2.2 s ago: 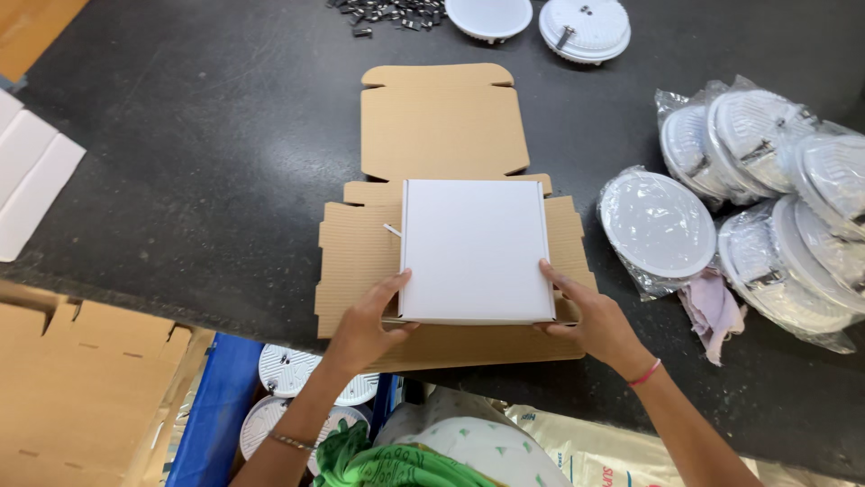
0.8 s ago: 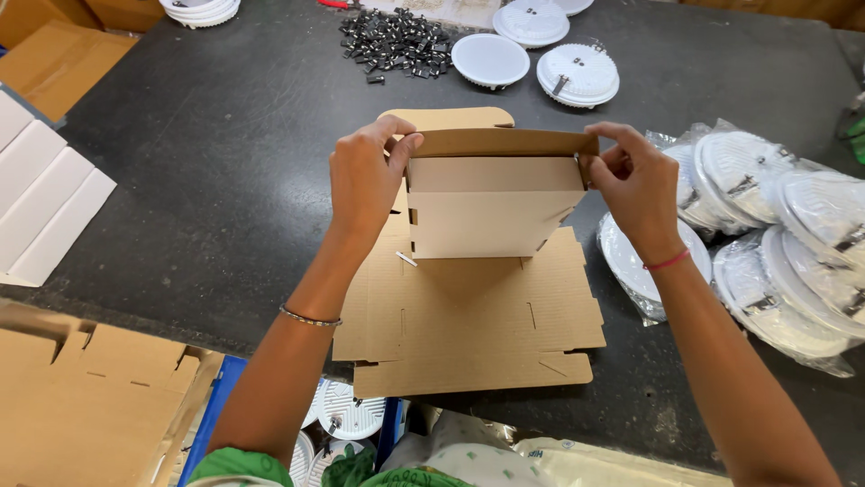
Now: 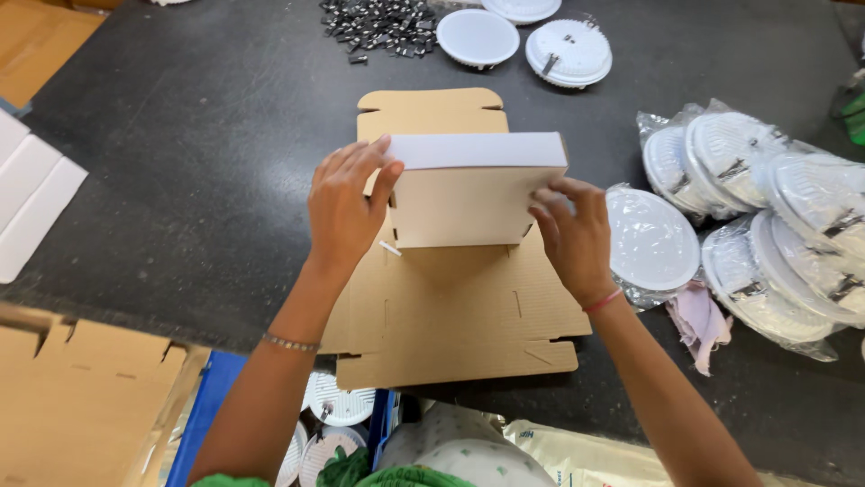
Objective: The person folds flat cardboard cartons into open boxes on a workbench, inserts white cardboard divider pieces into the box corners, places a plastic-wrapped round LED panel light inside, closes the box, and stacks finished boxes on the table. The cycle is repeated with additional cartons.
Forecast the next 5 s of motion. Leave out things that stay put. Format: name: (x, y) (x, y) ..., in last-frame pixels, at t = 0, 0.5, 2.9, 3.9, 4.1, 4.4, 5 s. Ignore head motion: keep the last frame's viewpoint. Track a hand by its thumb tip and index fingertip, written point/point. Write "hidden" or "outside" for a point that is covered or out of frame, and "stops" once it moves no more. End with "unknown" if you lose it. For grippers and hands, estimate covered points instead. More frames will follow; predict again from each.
brown and white folding carton: (453, 268) (453, 268) (454, 244) (441, 247) (443, 247) (442, 241) (457, 242)
left hand: (400, 163)/(388, 147) (401, 203)/(392, 198) (102, 205)/(64, 180) (323, 327)/(301, 313) (313, 318)/(297, 302) (338, 321)/(336, 303) (468, 330)/(439, 299)
right hand: (539, 204)/(548, 189) (542, 280)/(513, 283) (368, 349)/(368, 292) (556, 312)/(581, 288) (573, 306)/(583, 279) (564, 296)/(563, 276) (481, 309)/(486, 286)

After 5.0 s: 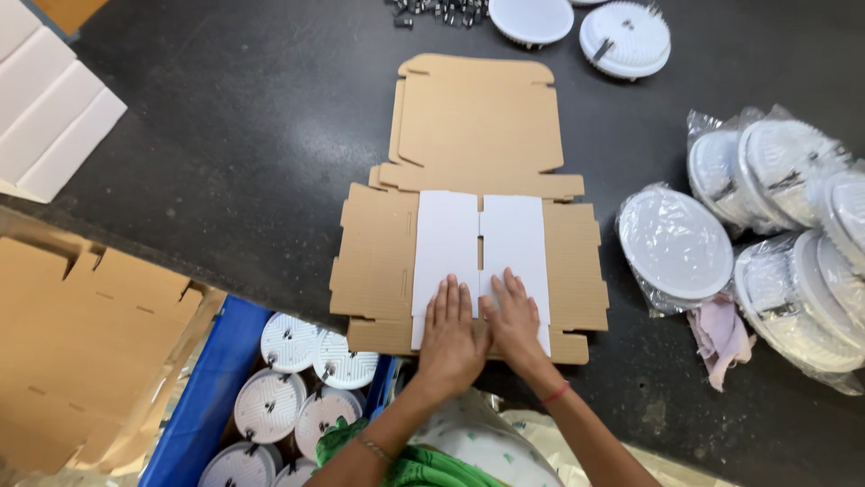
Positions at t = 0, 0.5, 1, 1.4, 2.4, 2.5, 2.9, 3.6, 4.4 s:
brown and white folding carton: (480, 223) (485, 235) (485, 225) (480, 235) (482, 233) (484, 231) (484, 221) (488, 208) (491, 206)
left hand: (480, 314)/(454, 279) (430, 190)/(427, 197) (459, 227)/(450, 200) (436, 177)/(437, 184) (431, 359)/(433, 329) (437, 352)/(440, 321) (366, 208)/(378, 197) (402, 171)/(414, 178) (429, 212)/(409, 194)
right hand: (496, 294)/(504, 273) (557, 210)/(551, 207) (514, 233)/(533, 213) (547, 192)/(536, 210) (487, 403)/(485, 368) (485, 383)/(480, 345) (506, 321)/(492, 309) (509, 330)/(473, 301) (448, 308)/(467, 281)

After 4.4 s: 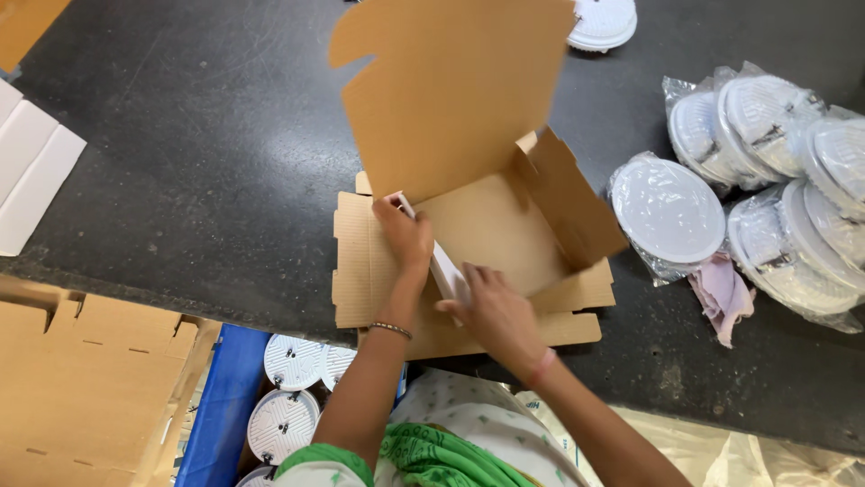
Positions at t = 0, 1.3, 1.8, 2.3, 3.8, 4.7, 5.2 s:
brown and white folding carton: (480, 196) (485, 201) (512, 227) (510, 223) (510, 212) (467, 190) (467, 190)
plastic-wrapped round LED light: (666, 211) (666, 211) (666, 211) (666, 211) (666, 211) (618, 208) (467, 242)
left hand: (417, 210)/(395, 195) (425, 222)/(425, 195) (493, 337)/(463, 291) (462, 304)/(458, 284) (503, 278)/(474, 280) (448, 260)/(446, 239) (370, 163)/(328, 132)
right hand: (452, 305)/(467, 275) (576, 252)/(540, 224) (553, 301)/(535, 274) (558, 299)/(527, 281) (496, 284)/(510, 269) (683, 202)/(679, 197) (561, 168)/(571, 160)

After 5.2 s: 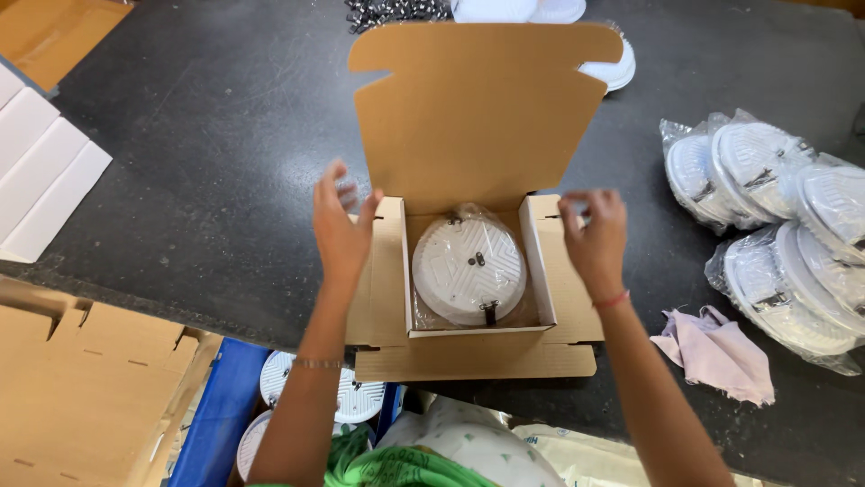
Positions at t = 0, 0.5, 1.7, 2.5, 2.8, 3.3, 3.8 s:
brown and white folding carton: (470, 210) (476, 206) (485, 207) (484, 196) (475, 201) (482, 213) (471, 290)
left hand: (379, 189)/(342, 159) (414, 165)/(394, 121) (408, 165)/(384, 148) (402, 125)/(395, 122) (398, 168)/(396, 156) (397, 238)/(397, 206) (383, 334)/(395, 323)
right hand: (562, 201)/(572, 194) (548, 170)/(555, 144) (575, 165)/(583, 140) (582, 145)/(579, 132) (572, 177)/(574, 154) (593, 189)/(560, 197) (560, 288)/(533, 288)

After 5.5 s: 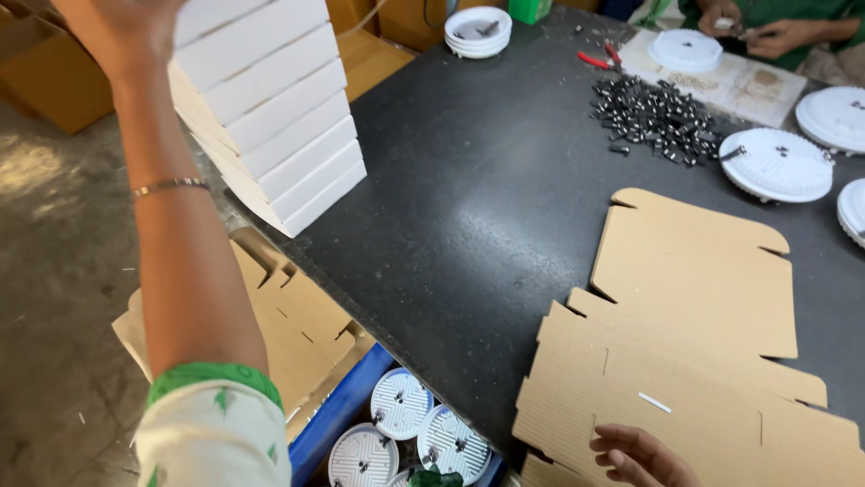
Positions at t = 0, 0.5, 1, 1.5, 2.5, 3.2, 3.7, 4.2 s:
brown and white folding carton: (689, 358) (689, 358) (742, 419) (752, 436) (749, 419) (694, 399) (782, 359) (680, 388)
right hand: (612, 445)/(606, 432) (711, 469)/(712, 449) outside/(591, 439) outside outside/(745, 483) (756, 376)/(742, 363) (661, 375)/(703, 367) (749, 365)/(709, 361)

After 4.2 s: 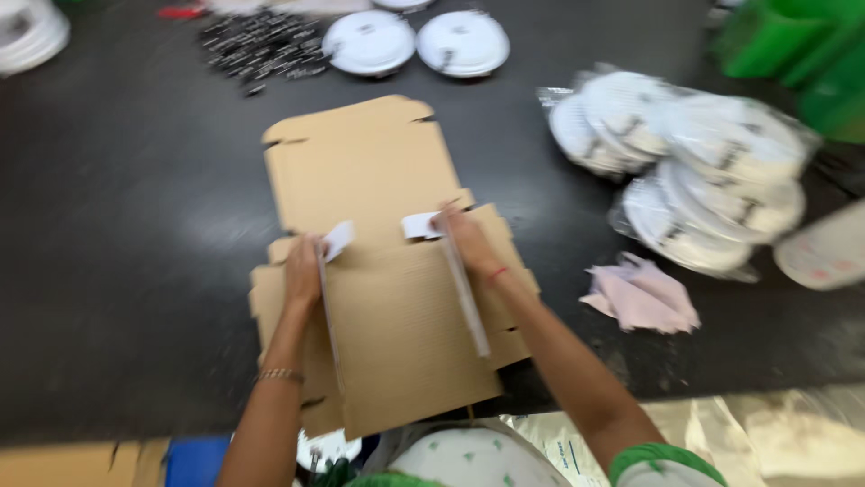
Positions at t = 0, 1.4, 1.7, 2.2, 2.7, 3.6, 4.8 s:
brown and white folding carton: (385, 264) (396, 253) (399, 240) (394, 241) (405, 244) (436, 224) (415, 243)
left hand: (321, 237)/(325, 238) (303, 370)/(302, 342) (277, 217)/(301, 211) (298, 234)/(305, 237) (331, 255)/(308, 243) (429, 346)/(415, 334) (400, 344)/(399, 328)
right hand: (445, 205)/(430, 219) (470, 345)/(447, 338) (465, 331)/(445, 326) (461, 348)/(429, 336) (448, 353)/(395, 356) (477, 301)/(462, 289) (503, 272)/(488, 264)

